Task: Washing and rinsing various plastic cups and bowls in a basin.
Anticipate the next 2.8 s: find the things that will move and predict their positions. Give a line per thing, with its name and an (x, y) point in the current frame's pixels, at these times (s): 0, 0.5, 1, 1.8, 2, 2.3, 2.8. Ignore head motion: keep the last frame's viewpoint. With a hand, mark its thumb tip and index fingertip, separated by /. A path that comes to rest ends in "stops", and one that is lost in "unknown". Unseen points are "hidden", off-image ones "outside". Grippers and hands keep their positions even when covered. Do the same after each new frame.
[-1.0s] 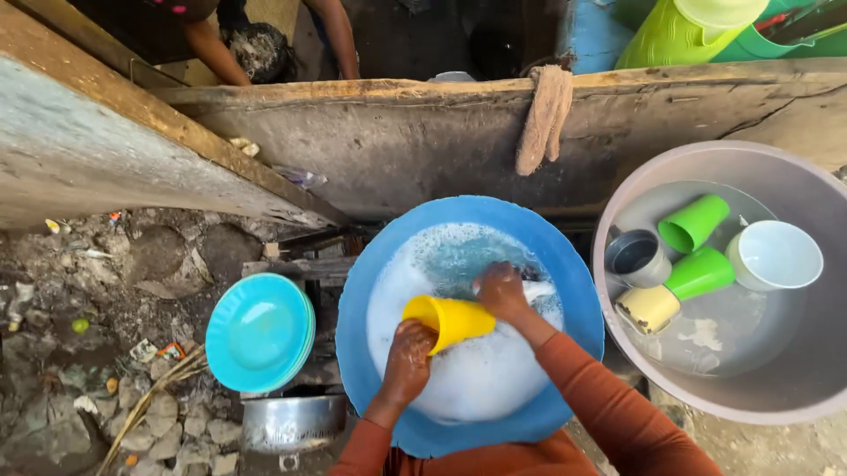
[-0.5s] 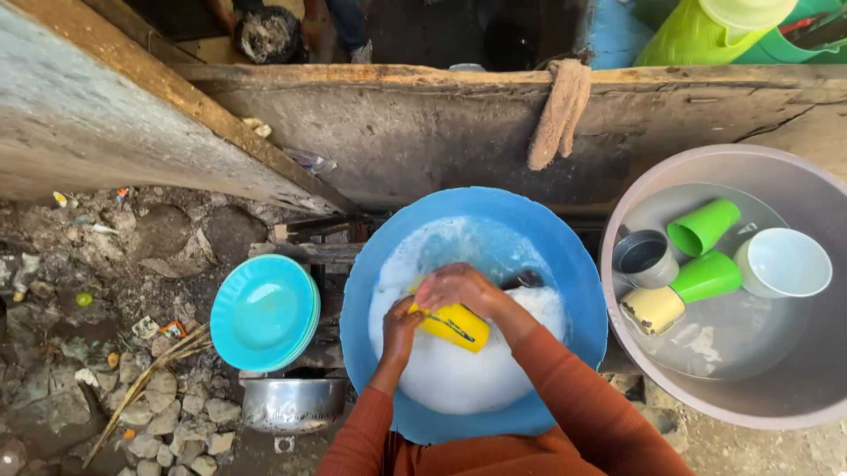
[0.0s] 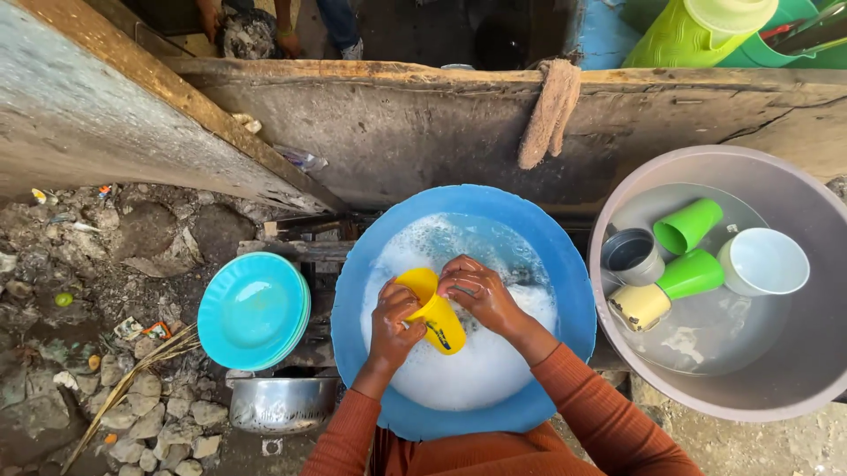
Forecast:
yellow plastic cup: (433, 311) (430, 298) (469, 300) (713, 288) (729, 329) stops
stack of turquoise plastic bowls: (254, 311) (254, 311) (254, 311) (258, 303) (268, 300) (238, 316) (426, 278)
left hand: (423, 323)/(418, 309) (427, 313)/(422, 303) (439, 313)/(429, 300) (254, 333)/(243, 338) (258, 330)/(249, 330) (227, 356)/(193, 336) (398, 284)/(385, 273)
right hand: (445, 295)/(442, 292) (455, 305)/(455, 280) (477, 325)/(493, 281) (694, 317)/(750, 319) (665, 297)/(708, 288) (534, 297)/(539, 284) (523, 331)/(517, 304)

